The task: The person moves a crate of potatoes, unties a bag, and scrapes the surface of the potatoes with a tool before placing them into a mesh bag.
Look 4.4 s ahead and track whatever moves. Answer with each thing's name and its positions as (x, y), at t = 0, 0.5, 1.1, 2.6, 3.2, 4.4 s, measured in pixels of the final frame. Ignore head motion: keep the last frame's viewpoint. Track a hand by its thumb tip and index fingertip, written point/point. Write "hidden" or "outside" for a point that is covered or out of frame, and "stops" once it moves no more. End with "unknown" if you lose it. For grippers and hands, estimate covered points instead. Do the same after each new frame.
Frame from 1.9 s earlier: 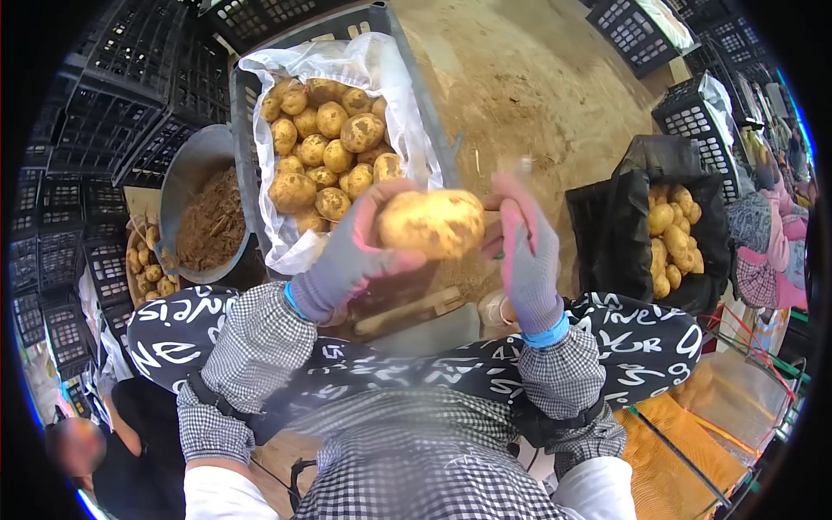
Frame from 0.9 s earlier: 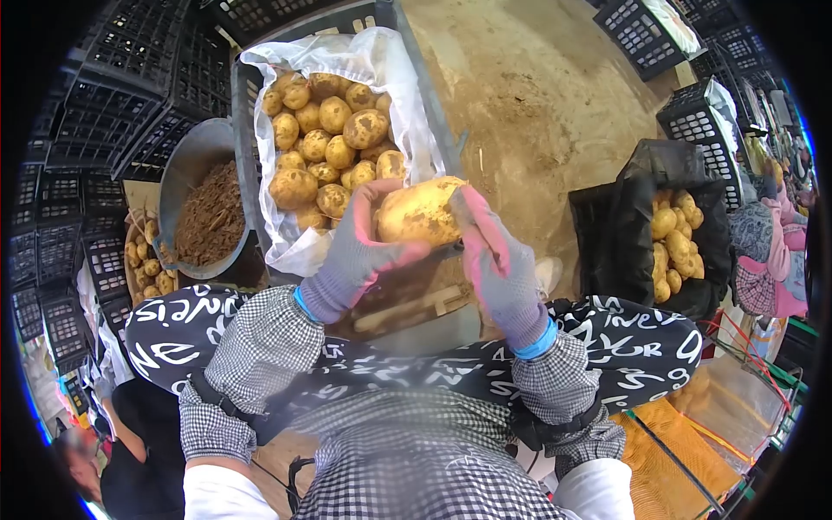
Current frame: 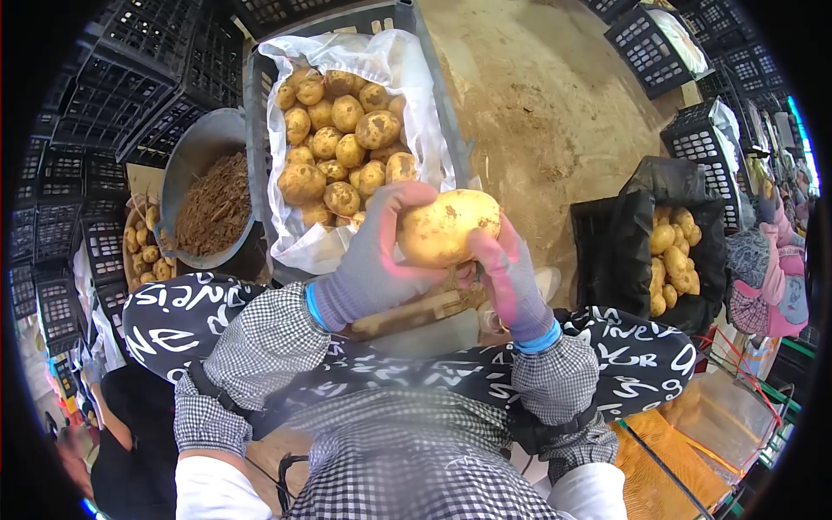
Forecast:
large oblong potato: (449, 227) (458, 235) (122, 362) hidden hidden hidden
small knife with green cord: (476, 186) (481, 185) hidden (525, 179) hidden (478, 218)
large round muddy potato: (377, 129) (377, 129) (377, 129) (377, 129) (375, 129) (434, 266)
white liner bag: (406, 100) (406, 100) (406, 100) (408, 118) (431, 122) (406, 113)
left hand: (439, 265)/(426, 191) (417, 212)/(435, 203) (123, 405)/(113, 303) (502, 267)/(503, 246) (380, 149)/(383, 110) (422, 258)/(466, 249)
right hand: (474, 230)/(464, 210) (490, 234)/(476, 204) (496, 202)/(473, 160) (499, 213)/(508, 195) (514, 201)/(511, 194) (438, 271)/(444, 220)

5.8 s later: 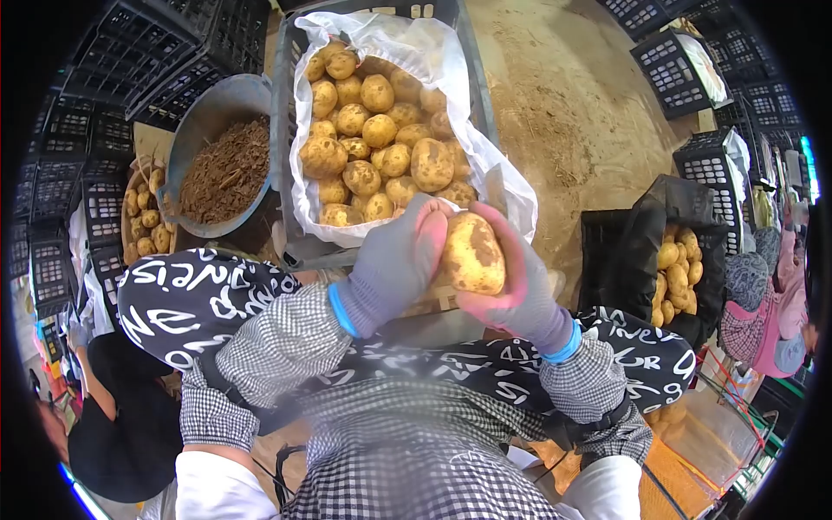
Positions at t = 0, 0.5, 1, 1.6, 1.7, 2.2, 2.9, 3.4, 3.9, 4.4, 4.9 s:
small knife with green cord: (495, 188) (522, 181) (511, 202) (498, 189) (503, 184) (528, 161) (495, 207) (462, 213) (482, 208) (515, 198) (509, 201)
large round muddy potato: (469, 255) (488, 242) (480, 253) (461, 232) (464, 251) (456, 223) (461, 214) (463, 216) (461, 215) (473, 213) (477, 218)
left hand: (443, 225)/(444, 201) (469, 243)/(464, 201) (474, 235)/(471, 214) (451, 232)/(456, 204) (455, 234)/(464, 214) (437, 211)/(439, 190) (466, 242)/(445, 185) (465, 242)/(446, 193) (462, 241)/(446, 195) (474, 246)/(451, 183) (480, 258)/(466, 189)
right hand: (457, 304)/(478, 207) (485, 284)/(493, 192) (500, 231)/(498, 214) (466, 260)/(480, 206) (462, 265)/(471, 212) (528, 218)/(525, 175) (494, 246)/(497, 201) (472, 261)/(472, 213) (484, 257)/(487, 213) (524, 231)/(523, 194) (523, 232)/(518, 197)

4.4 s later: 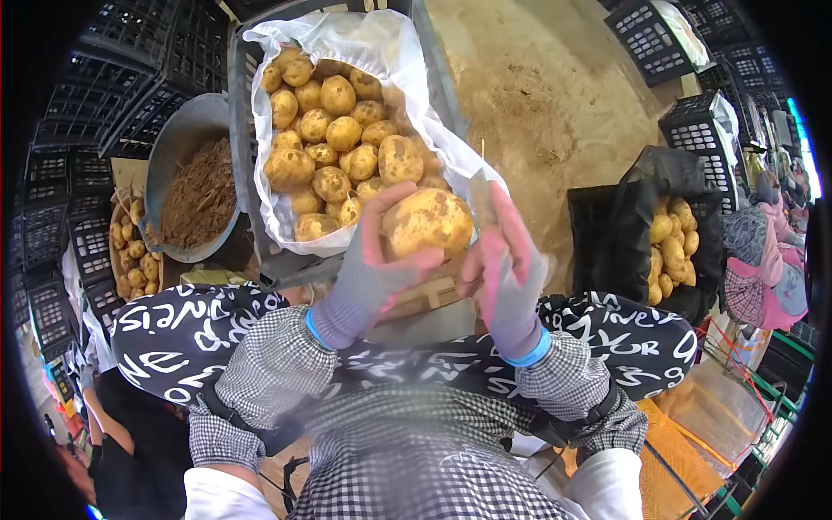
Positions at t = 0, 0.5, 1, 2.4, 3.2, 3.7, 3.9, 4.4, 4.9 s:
small knife with green cord: (480, 198) (473, 201) (468, 201) (460, 197) (488, 167) (500, 159) (454, 179) (473, 164) (512, 154)
large round muddy potato: (428, 225) (432, 229) (429, 225) (435, 246) (437, 238) (457, 225) (443, 241) stops
left hand: (438, 256)/(410, 188) (446, 267)/(426, 193) (442, 263)/(420, 191) (445, 281)/(440, 191) (428, 261)/(421, 181) (445, 273)/(419, 175) (444, 282)/(421, 187) (416, 233)/(426, 200) (437, 261)/(432, 198)
right hand: (491, 234)/(489, 191) (490, 236)/(485, 194) (478, 253)/(462, 214) (466, 243)/(453, 204) (437, 297)/(463, 186) (467, 264)/(476, 180) (489, 252)/(456, 206) (443, 271)/(461, 191) (510, 213)/(502, 174)

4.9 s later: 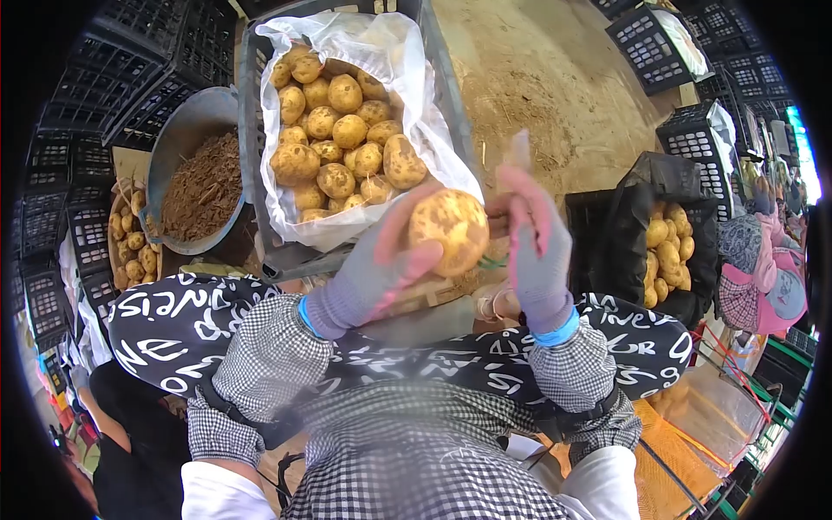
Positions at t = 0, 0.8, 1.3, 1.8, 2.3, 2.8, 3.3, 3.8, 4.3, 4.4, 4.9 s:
small knife with green cord: (517, 152) (472, 197) (473, 197) (462, 206) (467, 200) (526, 165) (568, 174) (607, 184) (509, 182) (510, 179) (509, 194)
large round muddy potato: (449, 231) (439, 227) (439, 227) (436, 225) (434, 217) (435, 222) (687, 246) hidden hidden hidden hidden
smooth round yellow potato: (348, 131) (348, 131) (348, 131) (348, 131) (348, 131) (348, 131) (348, 131) (386, 145) (460, 233) (462, 233) (452, 243)
left hand: (446, 248)/(440, 191) (438, 240)/(429, 190) (428, 232)/(434, 195) (419, 222)/(434, 192) (443, 242)/(423, 184) (445, 246)/(432, 187) (335, 118)/(331, 99) (401, 179)/(389, 122) (474, 271)/(458, 195) (466, 257)/(455, 190) (477, 261)/(459, 201)
right hand: (515, 207)/(506, 171) (492, 237)/(487, 191) (491, 233)/(491, 189) (482, 240)/(480, 201) (483, 232)/(479, 195) (492, 225)/(501, 181) (695, 259)/(683, 235) (568, 227)/(575, 189) (449, 266)/(483, 193) (448, 267)/(482, 193) (451, 275)/(473, 207)

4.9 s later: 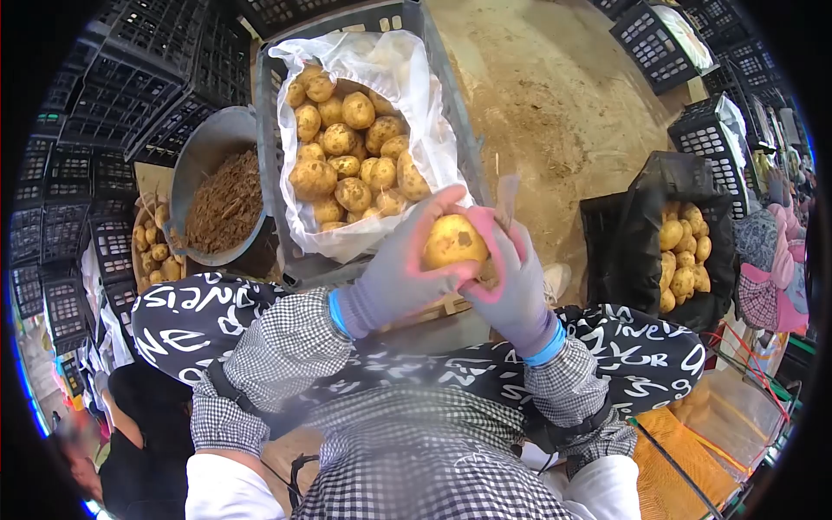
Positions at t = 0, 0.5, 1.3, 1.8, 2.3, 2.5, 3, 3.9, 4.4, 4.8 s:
small knife with green cord: (507, 196) (524, 201) (507, 236) (500, 194) hidden hidden hidden (547, 176) (520, 183) (497, 189)
smooth round yellow potato: (454, 244) (458, 244) (451, 262) (478, 239) (458, 246) (458, 240) (461, 248) hidden hidden hidden
potato with pale damaged patch: hidden hidden hidden hidden hidden hidden hidden (404, 192) (454, 229) (466, 242)
left hand: (475, 259)/(460, 206) (421, 206)/(444, 192) (435, 225)/(451, 221) (416, 209)/(433, 194) (450, 250)/(453, 208) (471, 257)/(466, 212) (466, 257)/(475, 232) (408, 216)/(413, 160) (449, 248)/(457, 199) (446, 202)/(449, 171)
right hand: (456, 277)/(472, 210) (451, 277)/(483, 212) (454, 289)/(470, 237) (469, 273)/(481, 216) (498, 249)/(443, 240) (501, 246)/(447, 233) (491, 252)/(448, 245) (517, 230)/(517, 191) (442, 276)/(469, 206) (457, 257)/(472, 217)

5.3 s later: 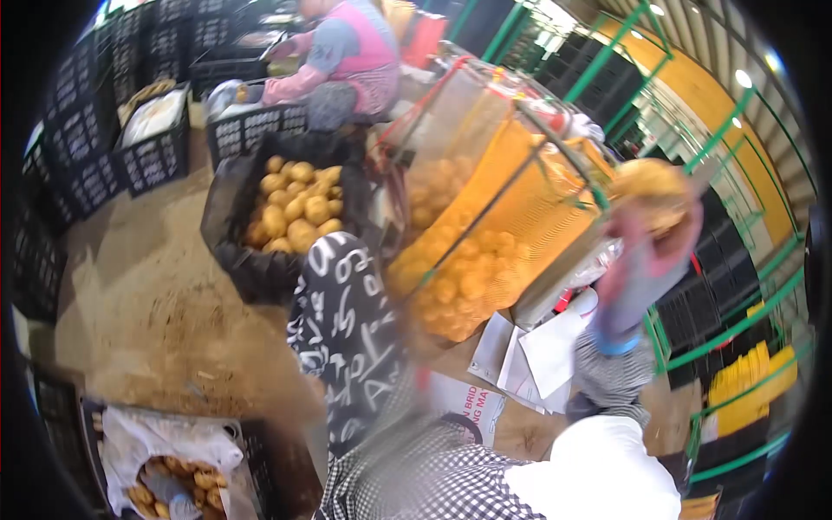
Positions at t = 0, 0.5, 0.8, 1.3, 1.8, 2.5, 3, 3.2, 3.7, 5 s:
small knife with green cord: (174, 422) (158, 408) (147, 397) (184, 458) (185, 464) hidden hidden hidden (146, 373) hidden
oval yellow potato: hidden (142, 452) (188, 502) (216, 485) (208, 478) (212, 478) (195, 370) (264, 226) hidden hidden
white liner bag: (175, 439) (175, 439) (175, 439) (175, 439) (175, 439) (175, 439) (175, 439) (157, 433) (149, 466) (155, 424)
gray plastic crate of potatoes: (175, 468) (175, 468) (175, 468) (175, 468) (175, 468) (175, 468) (175, 468) (175, 468) (175, 468) (191, 481)
left hand: (158, 412)/(148, 408) (127, 446)/(134, 436) (159, 509)/(162, 481) (207, 497)/(194, 472) (198, 493)/(188, 474) (194, 484)/(195, 465) (200, 482)/(181, 491) (237, 476)/(230, 471) (231, 489)/(196, 484) outside
right hand: (632, 197)/(673, 171) (586, 122)/(589, 77) (212, 435)/(171, 420) (242, 482)/(199, 466) (213, 480)/(207, 464) (187, 451)/(214, 484) (184, 350)/(186, 366) (264, 213)/(251, 220) (175, 408)/(160, 391) (207, 408)/(212, 403)

